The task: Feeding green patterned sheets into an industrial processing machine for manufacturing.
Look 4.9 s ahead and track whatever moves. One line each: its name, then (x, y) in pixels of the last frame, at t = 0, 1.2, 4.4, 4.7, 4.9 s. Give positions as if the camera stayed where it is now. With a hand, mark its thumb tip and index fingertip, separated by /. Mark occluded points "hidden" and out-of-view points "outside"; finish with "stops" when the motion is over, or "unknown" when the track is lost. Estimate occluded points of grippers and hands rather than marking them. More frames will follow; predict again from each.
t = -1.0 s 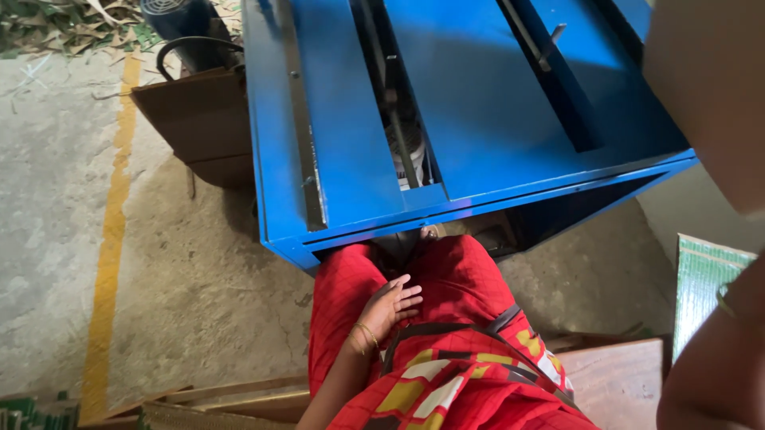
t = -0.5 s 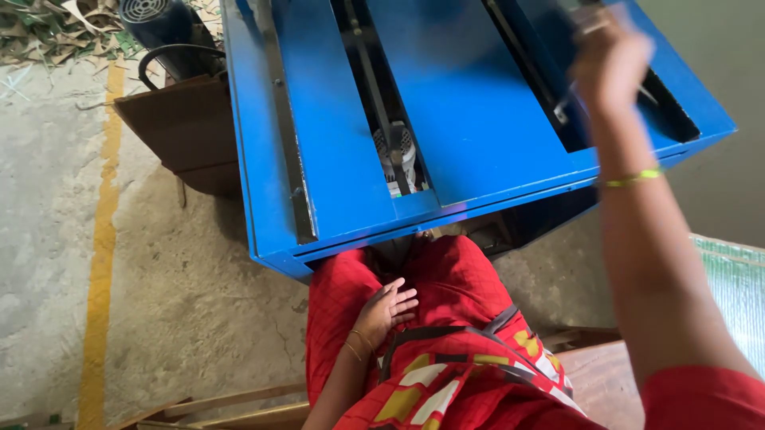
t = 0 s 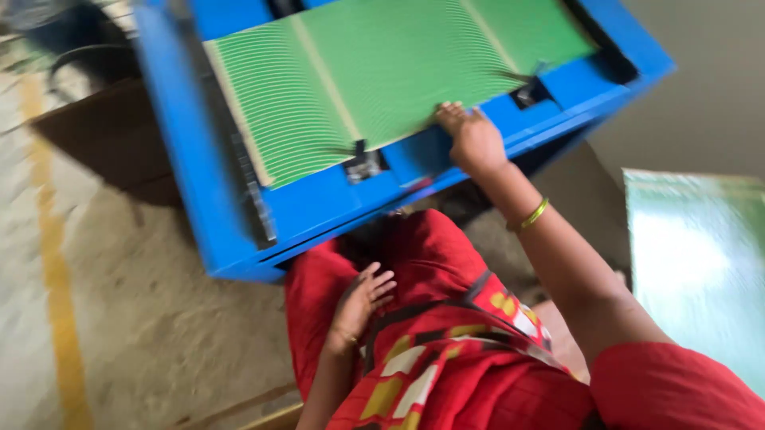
green leaf-patterned sheet: (400, 72) (346, 10) hidden hidden hidden
green leaf-patterned sheet: (699, 281) (750, 324) hidden hidden (376, 15)
right hand: (462, 138)/(441, 110) (614, 280)/(618, 284) unknown

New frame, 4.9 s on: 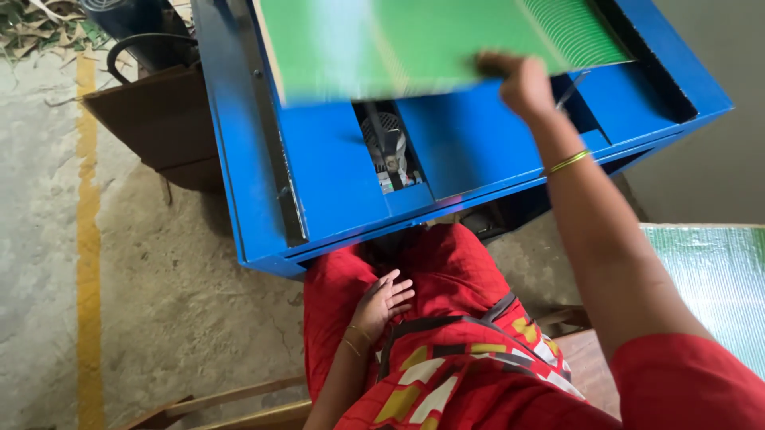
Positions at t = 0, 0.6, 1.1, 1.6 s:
green leaf-patterned sheet: (436, 36) (478, 71) stops
green leaf-patterned sheet: (715, 287) (715, 287) (715, 287) (747, 367)
left hand: (387, 279)/(396, 272) (382, 273)/(396, 263) (395, 264)/(405, 255) (396, 263)/(407, 254)
right hand: (511, 79)/(485, 59) (599, 198)/(601, 172) (647, 296)/(675, 297) (654, 301)/(651, 306)

